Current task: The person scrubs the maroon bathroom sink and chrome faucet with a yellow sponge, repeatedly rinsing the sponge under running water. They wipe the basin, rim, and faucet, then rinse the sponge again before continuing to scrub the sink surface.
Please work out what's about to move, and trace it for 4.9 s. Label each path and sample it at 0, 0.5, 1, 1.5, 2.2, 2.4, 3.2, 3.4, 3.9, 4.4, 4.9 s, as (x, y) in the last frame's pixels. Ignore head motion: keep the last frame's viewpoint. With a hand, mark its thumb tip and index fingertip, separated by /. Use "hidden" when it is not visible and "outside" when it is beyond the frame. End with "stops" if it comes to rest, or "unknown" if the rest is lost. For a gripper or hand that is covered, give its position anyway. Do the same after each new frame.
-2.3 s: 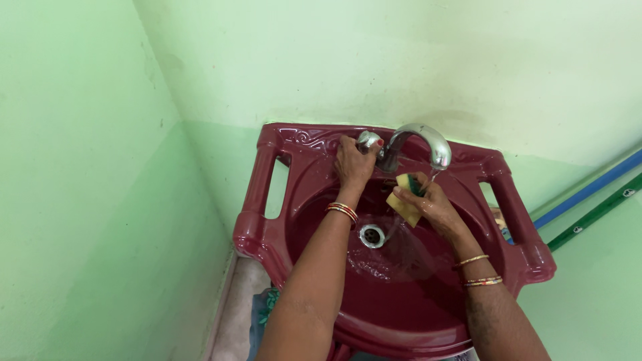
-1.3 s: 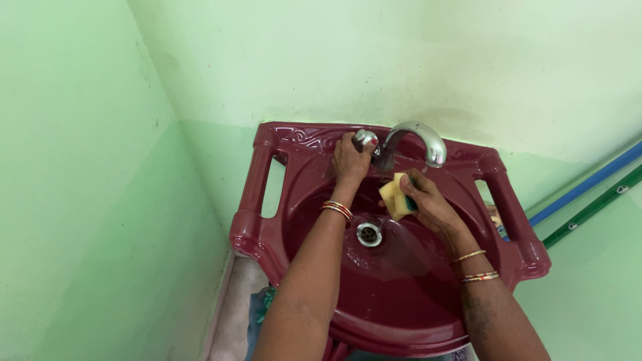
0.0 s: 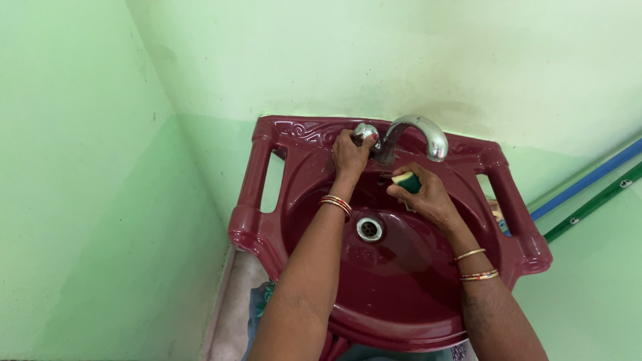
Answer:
yellow and green sponge: (407, 183) (404, 185) (407, 187) (416, 180) (430, 202) (445, 204) (549, 307) (539, 313) (477, 283) (485, 324) (480, 337)
chrome faucet knob: (366, 135) (365, 137) (368, 139) (379, 143) (377, 150) stops
left hand: (374, 138)/(354, 136) (373, 144)/(356, 131) (368, 143)/(350, 122) (393, 147)/(389, 135) (398, 210)/(397, 200) (401, 215)/(399, 206) (530, 328)/(537, 289) (523, 332)/(536, 297) (458, 284)/(472, 264) (469, 313)/(478, 293) outside/(483, 354)
right hand: (387, 191)/(396, 180) (382, 190)/(398, 192) (381, 190)/(414, 198) (410, 168)/(416, 189) (426, 176)/(427, 181) (423, 209)/(446, 200) (534, 294)/(550, 286) (523, 301)/(537, 290) (539, 263)/(529, 249) (497, 346)/(508, 324) outside/(479, 353)

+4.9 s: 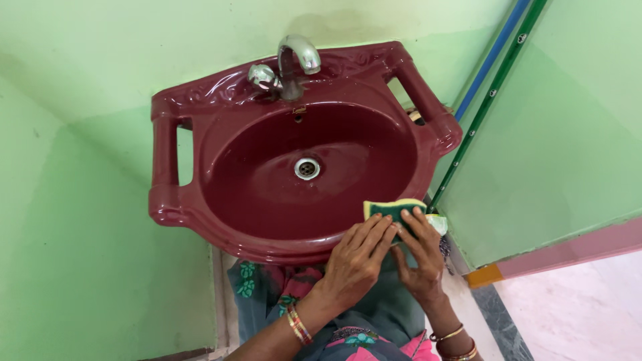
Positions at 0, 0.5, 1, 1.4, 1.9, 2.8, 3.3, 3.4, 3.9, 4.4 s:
yellow and green sponge: (394, 213) (405, 197) (409, 194) (409, 200) (424, 170) (425, 157) (419, 174) (419, 174) (423, 146) (437, 127)
left hand: (382, 251)/(392, 223) (396, 232)/(405, 201) (397, 234)/(407, 204) (399, 240)/(408, 210) (418, 208)/(424, 176) (413, 191)/(422, 161) (416, 220)/(416, 184) (415, 218)/(416, 185) (420, 178)/(420, 154) (427, 162)/(432, 136)
right hand: (394, 244)/(397, 226) (410, 223)/(412, 206) (410, 226)/(413, 210) (410, 234)/(412, 216) (431, 197)/(430, 177) (433, 181)/(432, 164) (427, 202)/(425, 186) (427, 203)/(425, 186) (432, 171)/(430, 156) (442, 154)/(446, 134)

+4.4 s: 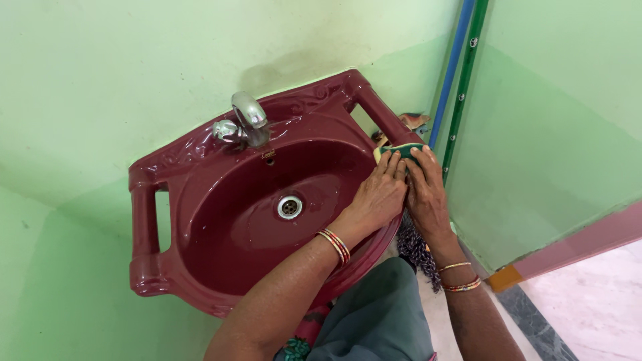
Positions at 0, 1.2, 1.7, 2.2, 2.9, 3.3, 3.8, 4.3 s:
yellow and green sponge: (400, 152) (433, 147) (420, 170) (407, 194) (406, 173) (409, 180) (394, 228) (384, 241)
left hand: (399, 186)/(399, 160) (431, 185)/(429, 181) (420, 209)/(418, 204) (408, 241)/(406, 226) (413, 209)/(411, 201) (416, 214)/(416, 207) (392, 270)/(393, 262) (377, 286)/(380, 271)
right hand: (410, 177)/(408, 159) (434, 186)/(420, 172) (411, 207)/(408, 199) (403, 238)/(399, 232) (416, 208)/(407, 202) (419, 209)/(419, 201) (392, 264)/(400, 246) (396, 273)/(392, 258)

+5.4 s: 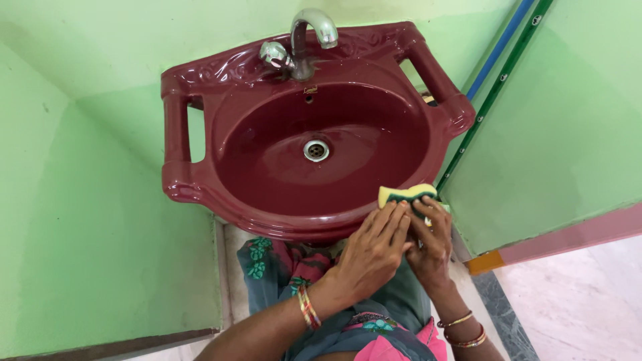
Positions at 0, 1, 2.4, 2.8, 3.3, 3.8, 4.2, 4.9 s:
yellow and green sponge: (407, 197) (402, 175) (342, 202) (363, 196) (332, 212) (283, 222) (291, 219) (407, 199)
left hand: (405, 246)/(404, 211) (407, 213)/(399, 180) (354, 237)/(343, 207) (369, 227)/(366, 198) (331, 240)/(334, 213) (274, 247)/(280, 223) (289, 251)/(291, 224) (399, 238)/(404, 209)
right hand: (409, 227)/(407, 209) (412, 202)/(404, 178) (359, 233)/(349, 209) (383, 221)/(376, 201) (345, 236)/(341, 218) (291, 243)/(286, 227) (307, 245)/(299, 228) (417, 217)/(413, 212)

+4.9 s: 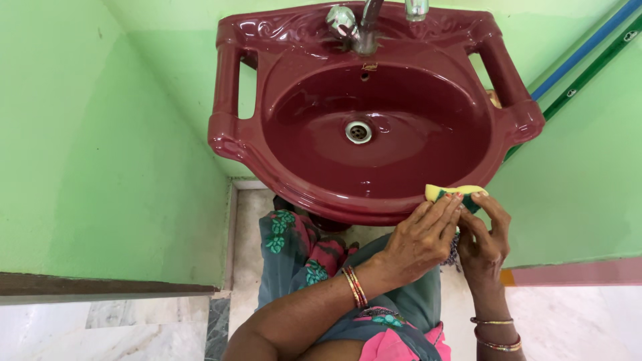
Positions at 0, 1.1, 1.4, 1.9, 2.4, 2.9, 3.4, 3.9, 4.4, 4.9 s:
yellow and green sponge: (455, 197) (363, 215) (386, 213) (459, 196) (463, 218) (461, 224) (440, 221) (408, 225) (359, 220) (307, 214)
left hand: (441, 233)/(453, 205) (353, 246)/(359, 224) (375, 249)/(384, 223) (450, 240)/(464, 207) (416, 250)/(415, 242) (447, 247)/(444, 221) (434, 238)/(433, 220) (392, 241)/(387, 225) (350, 228)/(346, 221) (307, 214)/(301, 215)
right hand: (459, 217)/(459, 211) (378, 235)/(366, 225) (399, 232)/(393, 224) (469, 219)/(469, 205) (457, 232)/(479, 210) (474, 228)/(478, 216) (449, 230)/(464, 216) (417, 233)/(437, 227) (375, 238)/(376, 231) (314, 244)/(308, 230)

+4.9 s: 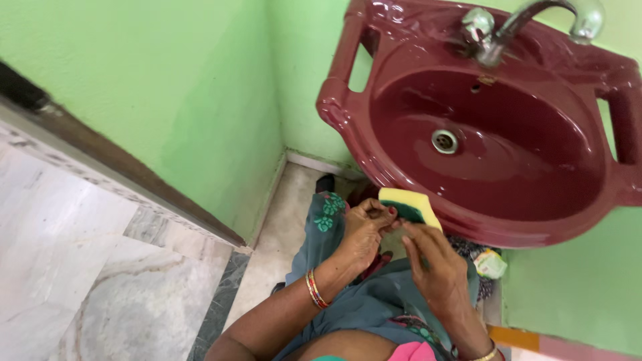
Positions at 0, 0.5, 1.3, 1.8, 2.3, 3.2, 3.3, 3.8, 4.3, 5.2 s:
yellow and green sponge: (409, 208) (405, 204) (370, 183) (342, 139) (356, 156) (366, 176) (375, 185) (347, 146) (381, 182) (438, 220)
left hand: (392, 210)/(385, 209) (398, 219)/(391, 210) (375, 196)/(373, 193) (349, 155)/(351, 152) (356, 173)/(354, 167) (357, 237)/(353, 233) (358, 308)/(380, 292) outside (386, 342)/(388, 338) (429, 254)/(455, 232)
right hand: (406, 239)/(407, 223) (414, 234)/(397, 215) (379, 208)/(363, 191) (343, 166)/(337, 152) (358, 188)/(348, 164) (366, 205)/(358, 176) (374, 212)/(364, 182) (343, 162)/(337, 133) (380, 204)/(377, 169) (438, 258)/(440, 246)

